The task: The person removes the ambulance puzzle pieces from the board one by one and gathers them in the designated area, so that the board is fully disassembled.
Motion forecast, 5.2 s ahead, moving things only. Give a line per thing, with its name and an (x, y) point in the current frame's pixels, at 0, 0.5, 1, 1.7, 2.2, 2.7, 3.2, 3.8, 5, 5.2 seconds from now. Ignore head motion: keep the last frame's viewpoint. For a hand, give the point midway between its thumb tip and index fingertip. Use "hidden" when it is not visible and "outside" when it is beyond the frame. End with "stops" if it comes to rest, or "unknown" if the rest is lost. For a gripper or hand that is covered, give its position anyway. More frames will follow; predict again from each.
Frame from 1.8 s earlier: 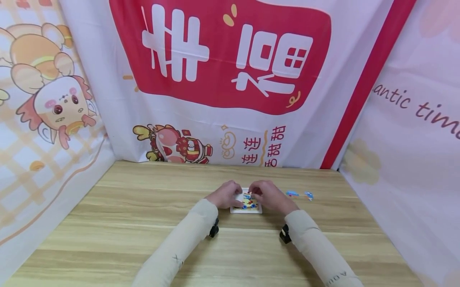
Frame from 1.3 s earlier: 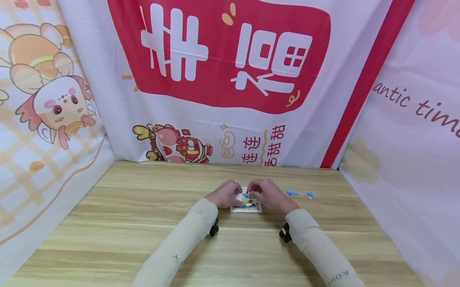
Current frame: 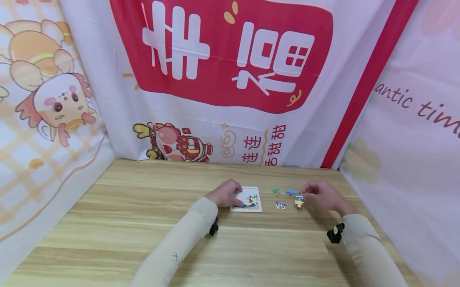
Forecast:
white puzzle piece with teal and red marks: (252, 199) (252, 199) (252, 199) (252, 199) (252, 199) (252, 198) (253, 197) (254, 198) (303, 201) (311, 206)
right hand: (298, 195) (294, 201) (292, 200) (277, 195) (251, 197) (250, 199) (250, 198) (254, 195) (302, 198) (310, 203)

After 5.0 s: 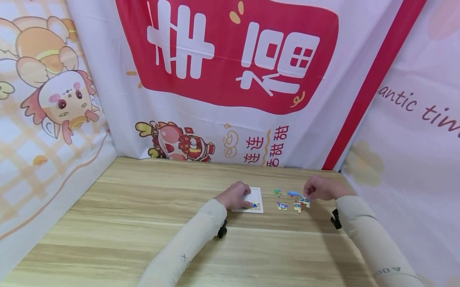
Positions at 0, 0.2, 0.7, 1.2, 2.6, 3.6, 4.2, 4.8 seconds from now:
white puzzle piece with teal and red marks: (305, 203) (313, 207) stops
left hand: (248, 199) (248, 199) (248, 199) (248, 199) (232, 201) stops
right hand: (304, 199) (312, 204) (313, 205) (310, 205) (242, 202) (236, 202) (235, 200) (243, 195)

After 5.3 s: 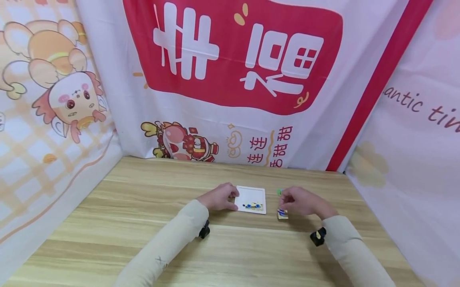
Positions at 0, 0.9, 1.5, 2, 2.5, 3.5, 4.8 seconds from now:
yellow puzzle piece with dark blue streak: (282, 214) (289, 222) stops
yellow and blue edge puzzle piece: (249, 206) (249, 206) (249, 206) (250, 206) (250, 206) (250, 206) (297, 207)
right hand: (277, 206) (283, 214) (262, 200) (252, 203) (250, 205) (250, 203) (298, 204)

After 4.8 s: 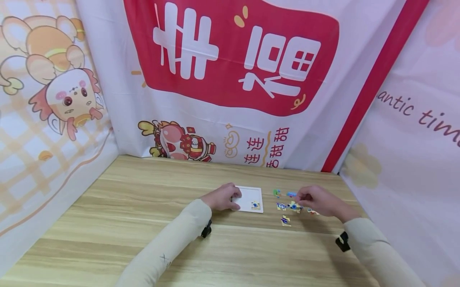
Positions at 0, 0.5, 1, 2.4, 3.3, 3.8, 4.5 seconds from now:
yellow and blue edge puzzle piece: (293, 206) (303, 221) (301, 221) hidden hidden (301, 221) (301, 221)
corner puzzle piece with blue wheel: (256, 206) (256, 206) (256, 206) (255, 205) (256, 206) (273, 204) (316, 217)
right hand: (294, 203) (301, 216) (298, 217) (252, 205) (254, 201) (271, 199) (312, 211)

